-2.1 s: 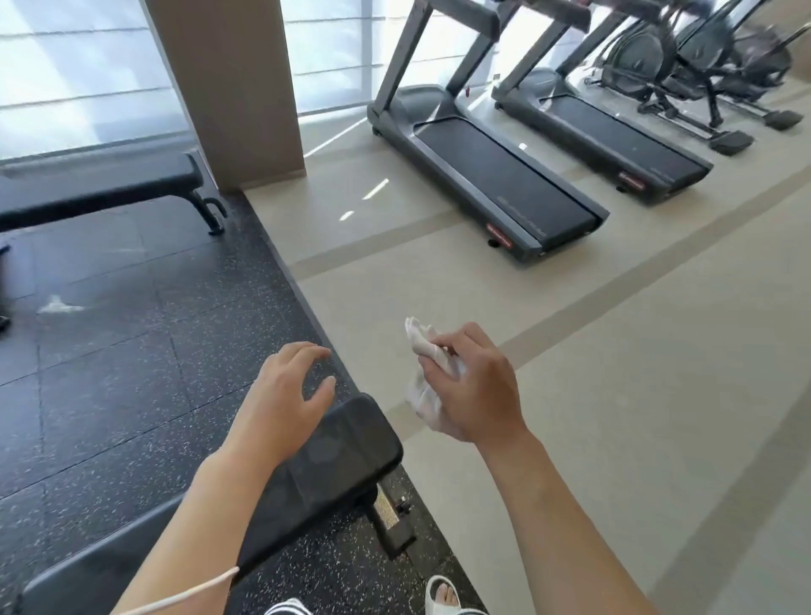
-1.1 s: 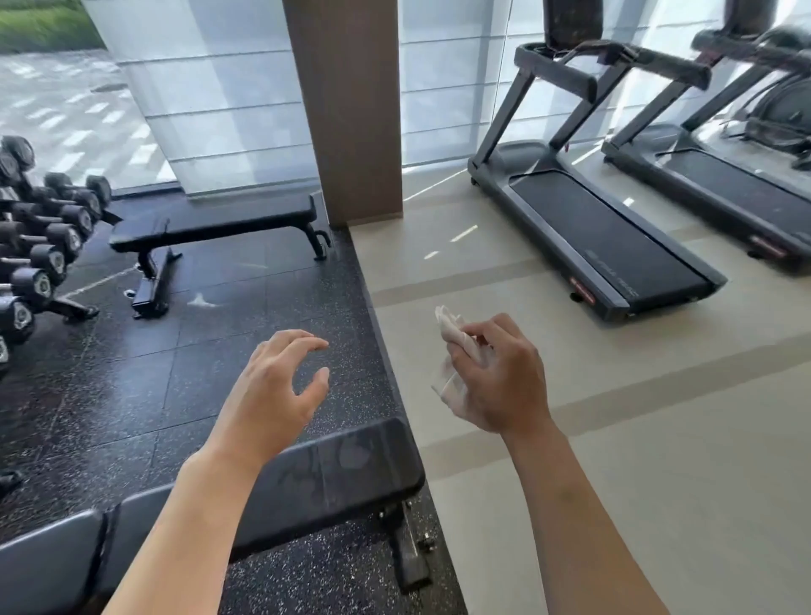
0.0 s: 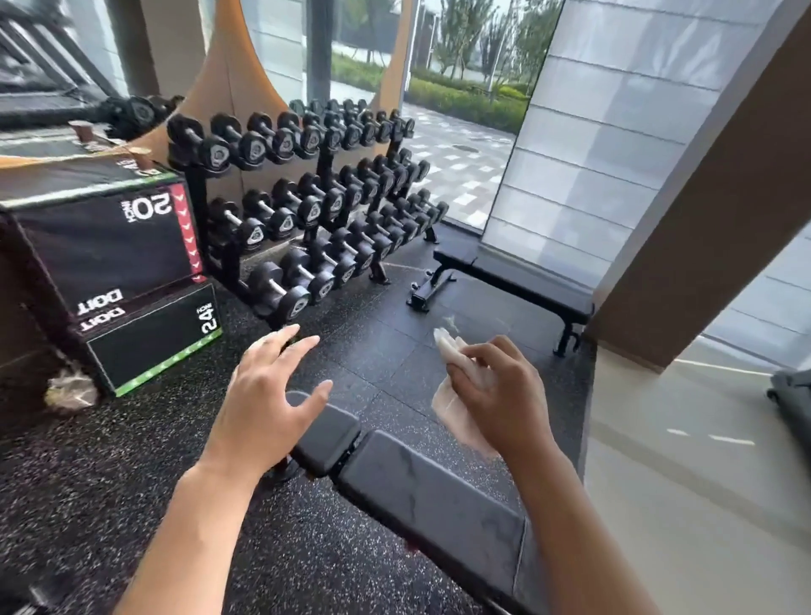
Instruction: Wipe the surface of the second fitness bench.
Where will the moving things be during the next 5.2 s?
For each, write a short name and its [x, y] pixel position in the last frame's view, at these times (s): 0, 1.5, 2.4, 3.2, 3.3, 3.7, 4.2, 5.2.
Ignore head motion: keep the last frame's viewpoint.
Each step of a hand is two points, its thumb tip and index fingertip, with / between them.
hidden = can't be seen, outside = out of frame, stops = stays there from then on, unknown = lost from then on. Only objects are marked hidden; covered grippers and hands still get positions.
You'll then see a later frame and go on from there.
white cleaning cloth: [461, 388] [351, 309] [234, 249] [231, 201] [234, 199] [211, 176] [194, 166] [291, 160]
left hand: [328, 384]/[315, 338] [217, 329]/[197, 302] [114, 263]/[105, 242] [152, 187]/[152, 175] [160, 185]/[161, 175] [142, 164]/[147, 156] [129, 161]/[135, 155] [257, 145]/[261, 143]
right hand: [451, 367]/[459, 361] [341, 292]/[347, 289] [225, 233]/[232, 231] [227, 187]/[231, 186] [232, 186]/[236, 185] [210, 163]/[218, 164] [193, 153]/[201, 154] [295, 156]/[298, 153]

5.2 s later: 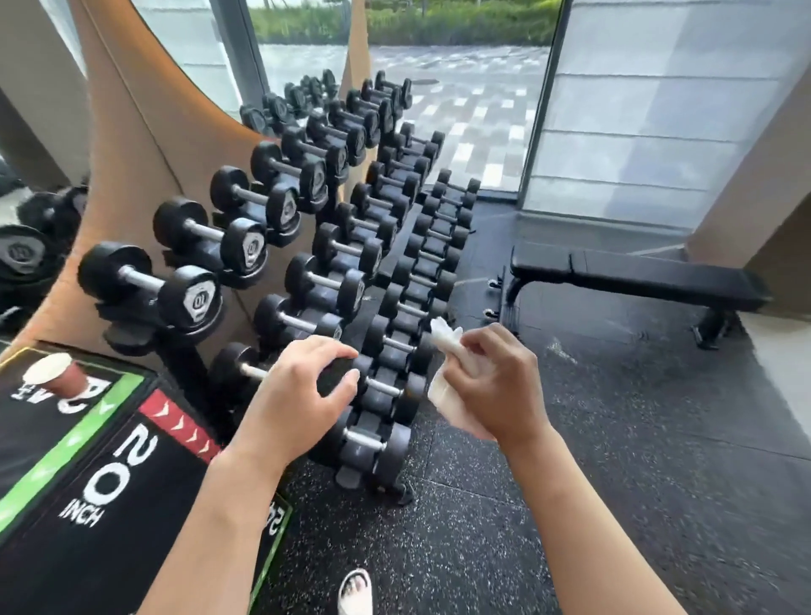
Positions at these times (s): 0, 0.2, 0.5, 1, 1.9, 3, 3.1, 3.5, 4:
white cleaning cloth: [451, 378] [463, 335] [468, 283] [522, 272] [645, 219] [593, 152] [593, 150] [604, 134] [585, 138]
left hand: [352, 376]/[354, 359] [381, 333]/[386, 320] [397, 266]/[402, 258] [455, 247]/[460, 243] [585, 200]/[590, 200] [553, 140]/[558, 140] [554, 137]/[558, 137] [567, 124]/[570, 125] [549, 126]/[552, 126]
right hand: [453, 360]/[461, 351] [469, 319]/[475, 310] [474, 266]/[480, 260] [532, 256]/[536, 252] [651, 203]/[656, 202] [597, 144]/[601, 141] [596, 142]/[601, 139] [604, 126]/[608, 125] [585, 131]/[587, 130]

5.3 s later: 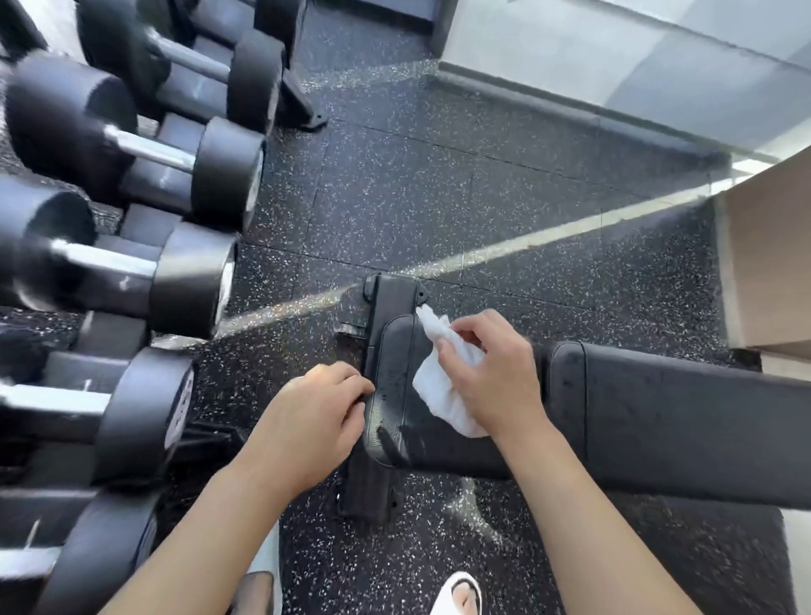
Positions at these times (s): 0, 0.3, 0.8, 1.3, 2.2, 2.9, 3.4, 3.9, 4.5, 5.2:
white cleaning cloth: [440, 373] [403, 342] [391, 417] [371, 370] [376, 466] [395, 427] [451, 322] [520, 338] [495, 372] [454, 327]
left hand: [360, 402]/[370, 387] [368, 409]/[366, 378] [385, 457]/[368, 392] [386, 463]/[369, 398] [368, 463]/[365, 415] [371, 418]/[372, 384] [413, 363]/[412, 334] stops
right hand: [444, 343]/[452, 340] [403, 322]/[409, 314] [399, 428]/[391, 406] [373, 369]/[373, 360] [374, 475]/[377, 455] [404, 433]/[400, 413] [464, 319]/[464, 312] [531, 333]/[528, 320] [502, 379]/[504, 365] [463, 328]/[460, 323]

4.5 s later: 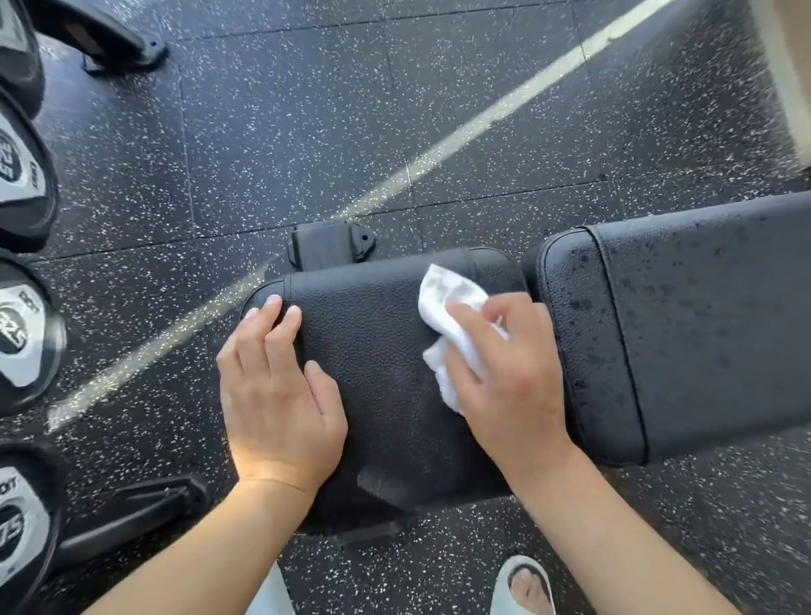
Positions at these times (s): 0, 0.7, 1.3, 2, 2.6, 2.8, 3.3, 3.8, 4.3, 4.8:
white cleaning cloth: [449, 327] [348, 277] [446, 273] [453, 311] [394, 477] [385, 426] [406, 359] [399, 253] [440, 258] [248, 284]
right hand: [463, 334]/[462, 310] [358, 273]/[363, 265] [457, 266]/[461, 253] [463, 308]/[463, 286] [386, 489]/[400, 447] [387, 426]/[398, 392] [409, 365]/[416, 337] [413, 241]/[422, 252] [438, 240]/[444, 245] [241, 268]/[264, 278]

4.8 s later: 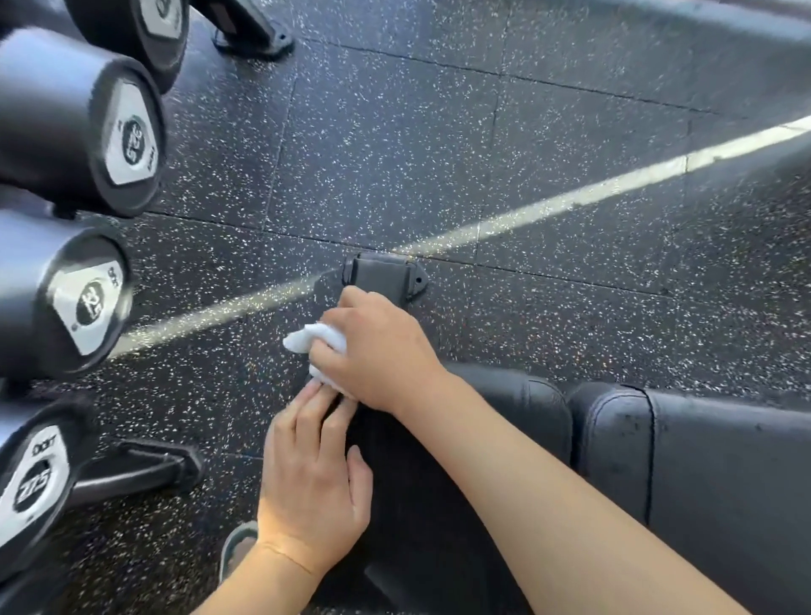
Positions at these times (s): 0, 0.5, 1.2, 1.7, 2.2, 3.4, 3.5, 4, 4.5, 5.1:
white cleaning cloth: [318, 349] [495, 378] [478, 375] [287, 373] [289, 386] [473, 494] [449, 522] [506, 541] [470, 602] [412, 610]
left hand: [348, 444]/[343, 392] [349, 445]/[348, 388] [350, 443]/[348, 388] [342, 455]/[326, 424] outside/[283, 583] [345, 498]/[373, 467] [397, 483]/[423, 440] [405, 452]/[446, 419] [402, 456]/[441, 412] [405, 462]/[439, 411]
right hand: [317, 335]/[332, 345] [486, 363]/[477, 373] [472, 357]/[462, 367] [277, 358]/[310, 366] [254, 359]/[298, 356] [478, 510]/[491, 472] [454, 542]/[465, 520] [517, 551]/[539, 535] [457, 605]/[498, 603] [395, 614]/outside

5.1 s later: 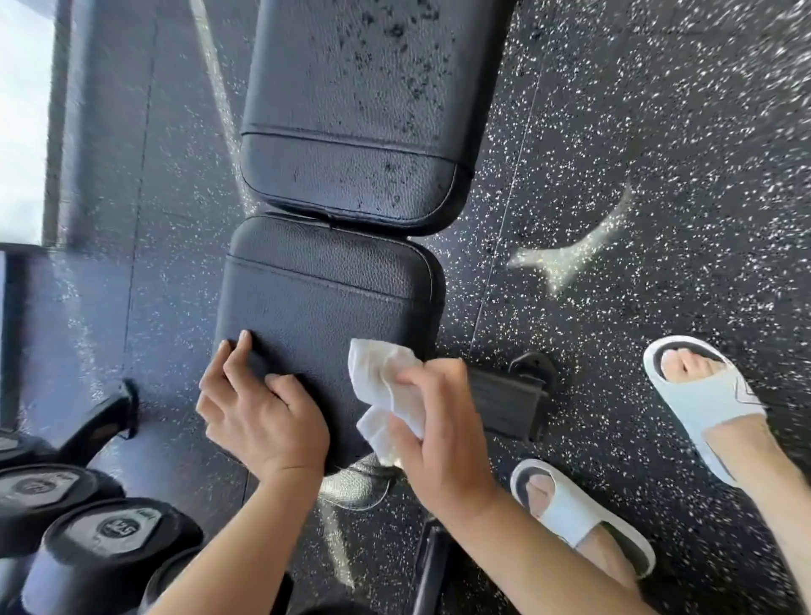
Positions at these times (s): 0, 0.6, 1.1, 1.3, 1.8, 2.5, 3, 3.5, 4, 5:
white cleaning cloth: [385, 396] [392, 478] [316, 382] [325, 390] [230, 294] [232, 299] [226, 312] [340, 338] [220, 306] [322, 320]
left hand: [274, 380]/[244, 341] [272, 378]/[243, 341] [274, 380]/[247, 341] [273, 378]/[245, 337] [273, 379]/[243, 343] [279, 376]/[246, 343] [276, 374]/[246, 344] [280, 380]/[254, 348] [304, 370]/[258, 350] [307, 371]/[254, 351]
right hand: [394, 411]/[396, 370] [401, 462]/[404, 449] [335, 399]/[335, 373] [346, 391]/[342, 363] [244, 299]/[244, 281] [226, 306]/[232, 275] [191, 303]/[238, 283] [339, 345]/[348, 314] [200, 299]/[211, 274] [302, 311]/[338, 297]

